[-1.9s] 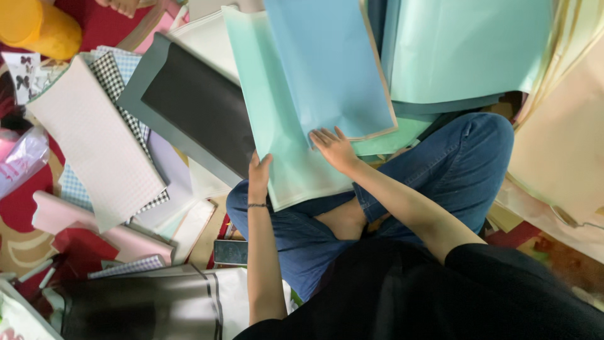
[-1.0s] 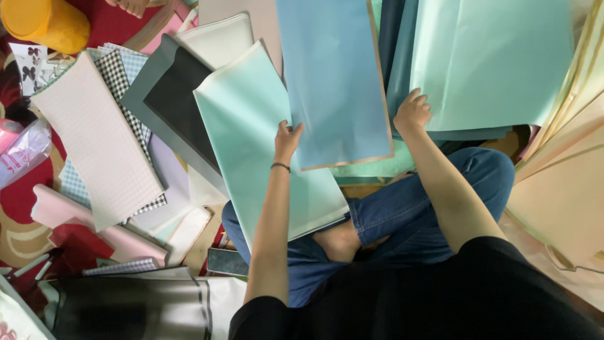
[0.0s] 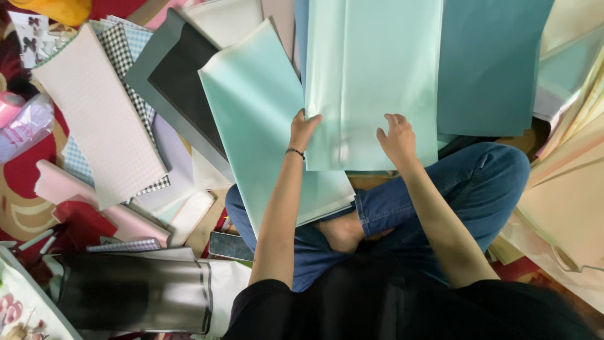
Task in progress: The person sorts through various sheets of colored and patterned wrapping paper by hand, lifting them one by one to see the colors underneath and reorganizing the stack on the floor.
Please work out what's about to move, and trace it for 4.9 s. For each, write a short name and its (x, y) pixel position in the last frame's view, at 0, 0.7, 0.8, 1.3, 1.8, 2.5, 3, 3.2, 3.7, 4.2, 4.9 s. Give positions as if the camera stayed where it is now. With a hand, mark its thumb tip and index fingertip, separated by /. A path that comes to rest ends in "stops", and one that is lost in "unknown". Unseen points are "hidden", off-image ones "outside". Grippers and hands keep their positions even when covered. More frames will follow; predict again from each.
mint paper with white edge: (260, 127) (268, 130) (265, 128) (258, 142) (259, 125) (353, 92) (327, 172) (327, 172) (337, 181) (305, 199) (182, 82)
blue paper with gold border: (300, 42) (305, 66) (305, 66) (305, 66) (305, 66) (305, 66) (305, 66) (305, 66) (317, 18) (151, 36) (144, 84)
pale mint glossy paper: (373, 76) (378, 81) (381, 80) (381, 80) (411, 66) (454, 50) (386, 78) (384, 78) (367, 82) (257, 95) (271, 119)
left hand: (330, 115)/(313, 110) (247, 156)/(221, 163) (252, 159)/(234, 160) (218, 180)/(217, 165) (211, 169)/(196, 143) (330, 104)/(319, 79) (331, 107)/(318, 90) (321, 93)/(305, 89) (322, 98)/(305, 81) (228, 146)/(207, 128) (242, 138)/(219, 133)
right hand: (370, 130)/(380, 113) (337, 182)/(318, 143) (338, 171)/(319, 142) (347, 157)/(331, 138) (430, 126)/(426, 109) (407, 96)/(397, 81) (340, 163)/(328, 150) (335, 167)/(327, 152) (383, 121)/(403, 104) (311, 131)/(337, 110) (321, 143)/(327, 128)

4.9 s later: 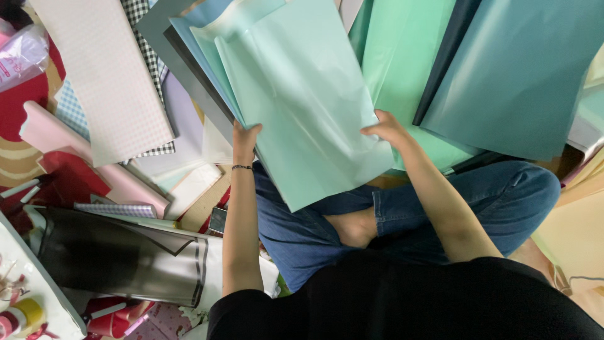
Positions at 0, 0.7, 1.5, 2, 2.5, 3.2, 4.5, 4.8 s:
blue paper with gold border: (193, 42) (434, 33) hidden hidden hidden hidden (472, 0) (472, 0)
pale mint glossy paper: (304, 104) (462, 92) (550, 49) (586, 52) outside (567, 40) (543, 96) (543, 96)
peach sheets with gold border: (578, 236) (578, 236) (578, 236) (578, 236) (578, 236) (578, 236) outside outside
left hand: (269, 120)/(243, 110) outside (496, 35)/(481, 12) outside outside (496, 36)/outside (459, 102)/(430, 64) (444, 111)/(429, 61)
right hand: (352, 138)/(359, 124) (450, 109)/(439, 104) (572, 109)/(568, 113) outside (576, 130)/(587, 122) (545, 116)/(562, 107) outside outside

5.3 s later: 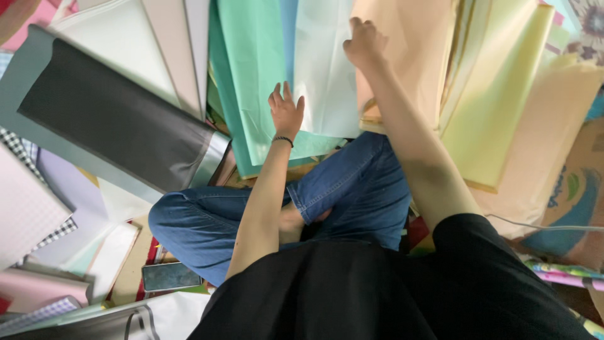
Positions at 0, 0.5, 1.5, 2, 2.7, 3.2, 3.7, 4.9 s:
peach sheets with gold border: (406, 57) (292, 68) (292, 94) (301, 67) stops
yellow sheets with gold border: (495, 94) (495, 94) (495, 94) (435, 92) (325, 87) (209, 118) (217, 107) (215, 87)
left hand: (309, 94)/(287, 73) (264, 101)/(259, 105) (273, 120)/(247, 98) (273, 107)/(259, 81) (262, 93)/(253, 89) (208, 129)/(192, 127) (199, 116)/(188, 115) (257, 99)/(227, 72)
right hand: (350, 41)/(351, 23) (258, 108)/(262, 89) (482, 126)/(489, 135) unknown

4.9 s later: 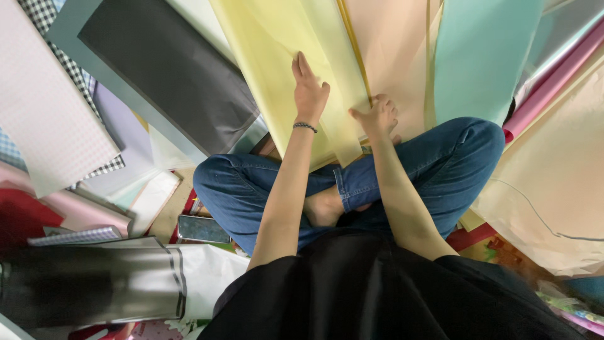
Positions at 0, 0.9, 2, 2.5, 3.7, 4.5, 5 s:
yellow sheets with gold border: (297, 71) (294, 78) (239, 110) (234, 107) (286, 71) (299, 67) (303, 71)
left hand: (327, 81)/(301, 44) (315, 72)/(313, 76) (170, 152)/(149, 121) (161, 150)/(140, 141) (184, 127)/(161, 102) (195, 95)/(185, 92) (208, 122)/(184, 83)
right hand: (346, 112)/(378, 98) (347, 109)/(364, 99) (208, 134)/(211, 126) (174, 167)/(178, 160) (406, 52)/(417, 41) (413, 61)/(411, 43) (417, 63)/(417, 37)

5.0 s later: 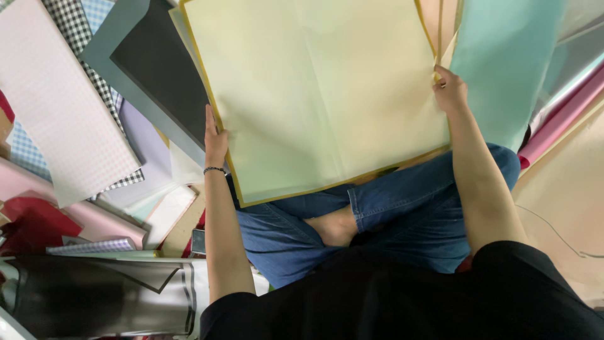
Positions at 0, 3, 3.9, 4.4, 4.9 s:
yellow sheets with gold border: (321, 90) (308, 76) (320, 72) (315, 84) (311, 103)
left hand: (228, 136)/(208, 99) (220, 114)/(212, 123) (250, 144)/(244, 138) (225, 123)/(224, 100) (216, 126)/(211, 100)

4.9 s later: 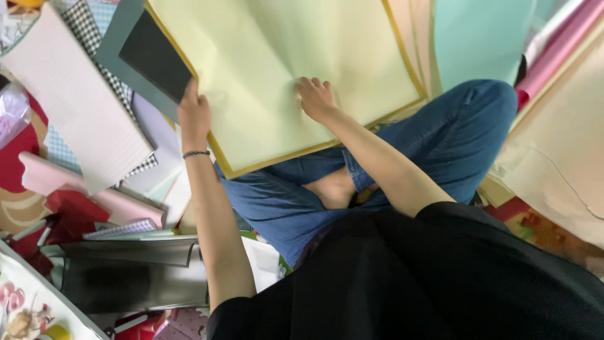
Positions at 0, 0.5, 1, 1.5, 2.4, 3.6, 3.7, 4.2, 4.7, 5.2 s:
yellow sheets with gold border: (288, 66) (296, 74) (303, 57) (321, 54) (343, 26) (346, 28) (346, 28) (302, 54) (234, 66) (234, 66)
pale peach tissue paper: (562, 146) (562, 146) (562, 146) (562, 146) (562, 146) (562, 146) outside (561, 37) (318, 59) (312, 66)
left hand: (200, 97)/(194, 74) (218, 86)/(226, 52) (357, 70)/(350, 44) (291, 92)/(273, 77) (325, 76)/(303, 80) (331, 69)/(322, 56) (315, 75)/(314, 57) (277, 96)/(264, 76) (254, 86)/(247, 72) (247, 84)/(244, 78)
right hand: (301, 100)/(291, 89) (279, 98)/(284, 92) (329, 66)/(325, 67) (374, 61)/(376, 50) (398, 54)/(396, 34) (580, 125)/(586, 104) (585, 124)/(586, 91) (509, 0)/outside (269, 102)/(248, 67) (266, 105)/(239, 75)

